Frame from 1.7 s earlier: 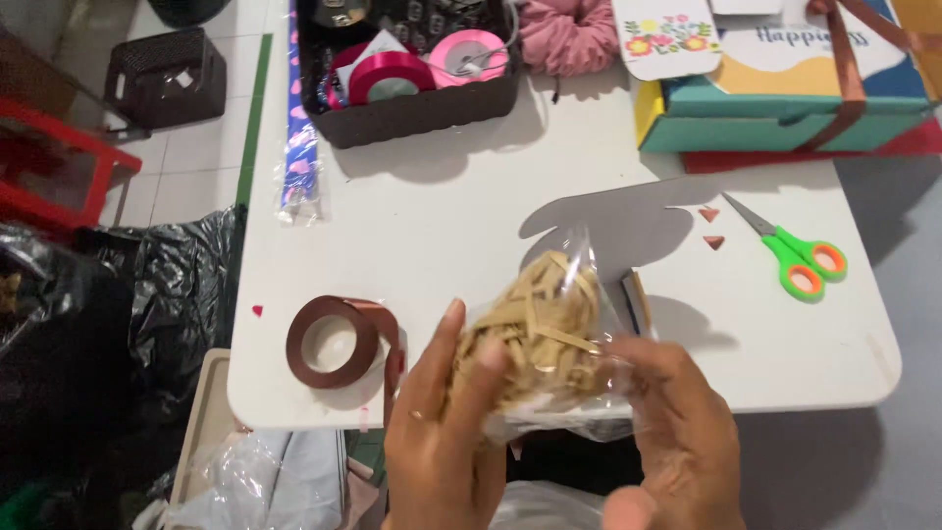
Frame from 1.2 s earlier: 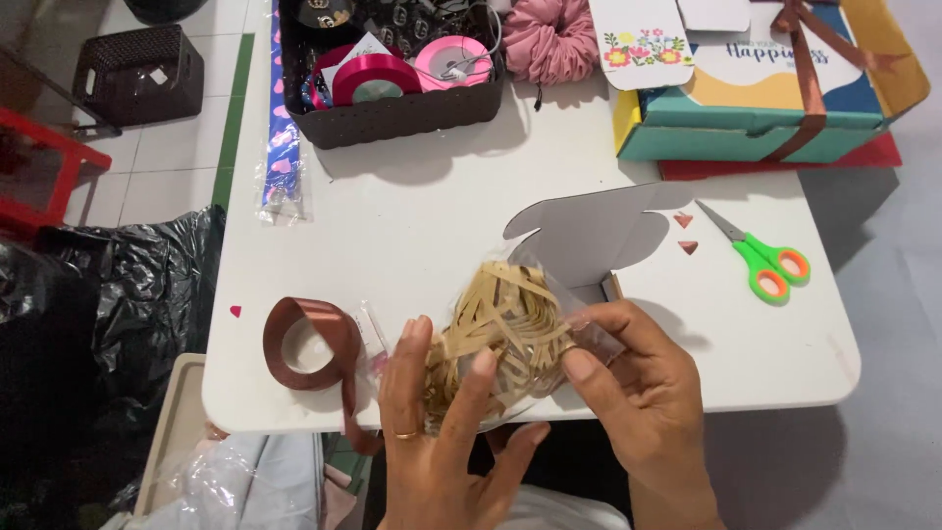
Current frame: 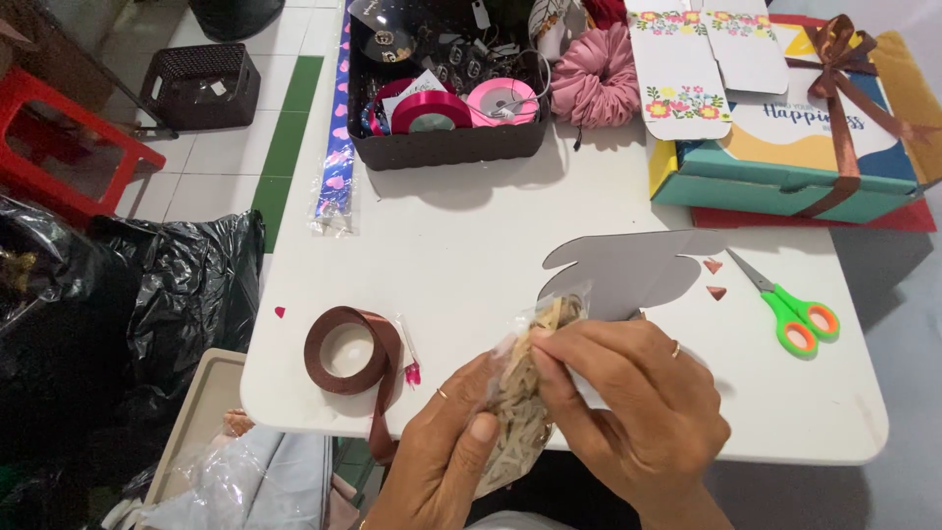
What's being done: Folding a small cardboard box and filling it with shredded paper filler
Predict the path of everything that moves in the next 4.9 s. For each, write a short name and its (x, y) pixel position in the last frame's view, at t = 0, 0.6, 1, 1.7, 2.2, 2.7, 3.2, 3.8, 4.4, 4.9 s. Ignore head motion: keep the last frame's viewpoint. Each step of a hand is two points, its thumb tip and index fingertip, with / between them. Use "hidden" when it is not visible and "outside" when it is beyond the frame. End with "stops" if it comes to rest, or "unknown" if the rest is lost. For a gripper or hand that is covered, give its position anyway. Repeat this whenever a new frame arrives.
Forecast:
clear plastic bag of brown shredded paper: (523, 390) (513, 394) (517, 413) (491, 466) (487, 477) (472, 468) (489, 468) (495, 476) (508, 481) (512, 470)
left hand: (491, 417)/(508, 343) (483, 420)/(497, 347) (484, 411)/(506, 346) (474, 422)/(498, 371) (475, 434)/(502, 392) (431, 421)/(468, 379) (488, 469)/(481, 405) (488, 475)/(482, 411) (506, 480)/(500, 413) (525, 465)/(526, 405)
right hand: (542, 349)/(546, 340) (511, 355)/(511, 345) (508, 359)/(522, 334) (500, 386)/(516, 360) (514, 378)/(513, 384) (574, 421)/(563, 376) (577, 400)/(569, 354) (580, 403)/(570, 393) (595, 397)/(576, 389) (599, 399)/(583, 389)

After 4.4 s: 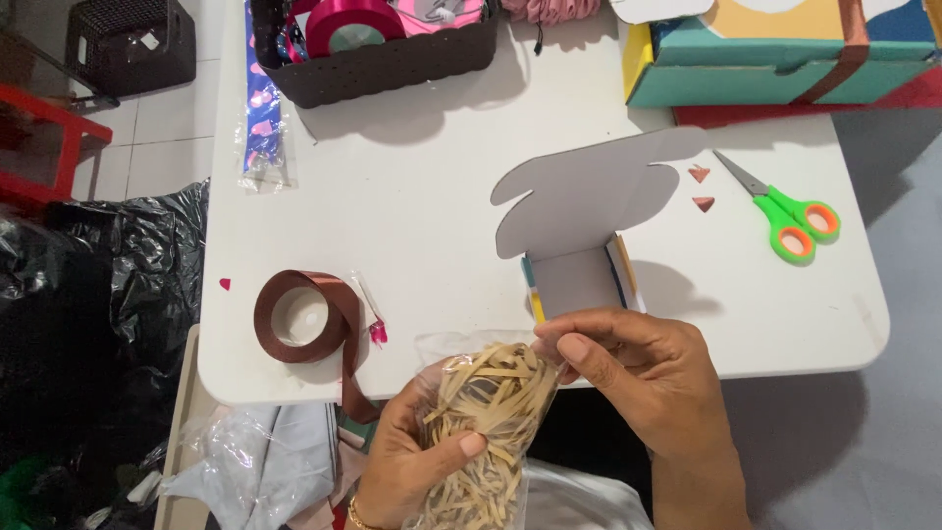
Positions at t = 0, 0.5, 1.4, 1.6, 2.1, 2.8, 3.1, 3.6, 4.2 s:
clear plastic bag of brown shredded paper: (483, 434) (487, 423) (508, 423) (523, 408) (519, 360) (520, 372) (514, 368) (523, 380) (527, 398)
left hand: (483, 431)/(474, 362) (500, 416)/(499, 352) (515, 431)/(517, 366) (514, 439)/(514, 370) (514, 393)/(533, 370) (507, 389)/(490, 307) (511, 376)/(491, 328) (528, 402)/(518, 330) (521, 352)/(522, 345)
right hand: (567, 338)/(547, 331) (574, 339)/(557, 329) (595, 349)/(581, 341) (603, 350)/(590, 334) (579, 380)/(593, 374) (599, 336)/(592, 337) (596, 314)/(594, 308) (556, 320)/(566, 328) (565, 330)/(564, 337)

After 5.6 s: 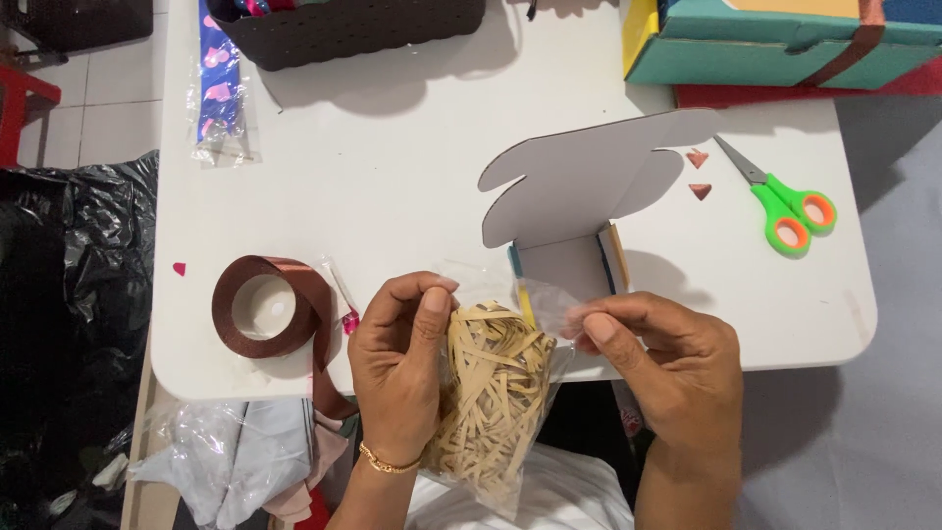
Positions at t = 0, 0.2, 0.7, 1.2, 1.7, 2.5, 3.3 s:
clear plastic bag of brown shredded paper: (490, 392) (489, 389) (490, 382) (500, 313) (569, 256) (551, 259) (489, 240)
left hand: (437, 296)/(448, 288) (431, 294)/(442, 289) (421, 293)/(430, 287) (381, 296)/(387, 236) (445, 438)/(432, 399) (425, 409)/(423, 386) (430, 406)/(416, 381)
right hand: (594, 321)/(581, 320) (607, 309)/(577, 304) (581, 304)/(574, 309) (530, 356)/(549, 334) (621, 273)/(633, 237) (597, 295)/(613, 221) (477, 381)/(513, 254)

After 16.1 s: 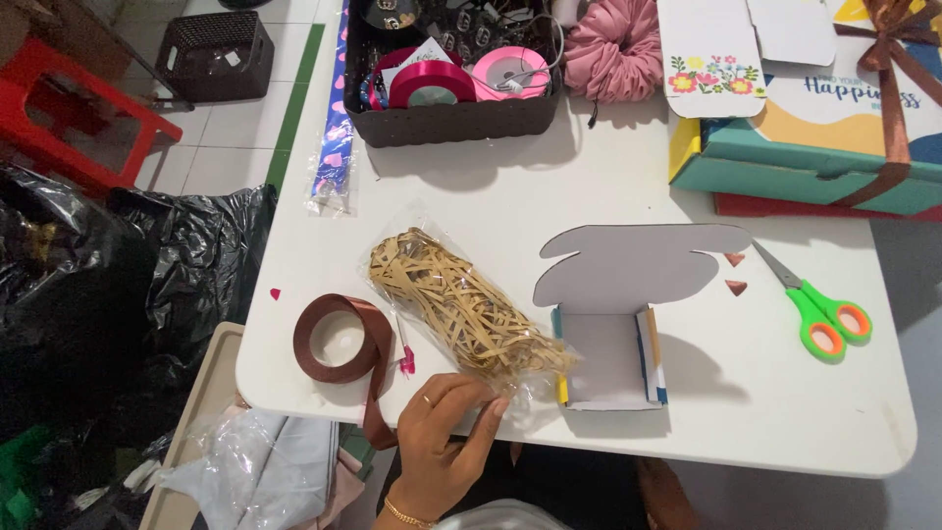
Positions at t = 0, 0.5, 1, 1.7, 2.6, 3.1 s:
clear plastic bag of brown shredded paper: (468, 312) (468, 312) (465, 324) (464, 353) (435, 369) (430, 363)
left hand: (499, 402)/(488, 400) (497, 430)/(496, 420) (465, 451)/(505, 414) (466, 422)/(493, 345) (492, 409)/(499, 356) (467, 392)/(499, 352)
right hand: (637, 462)/(630, 459) (548, 503)/(542, 455) (514, 420)/(504, 395) (551, 453)/(553, 452) (530, 459)/(543, 480) (576, 469)/(577, 495)

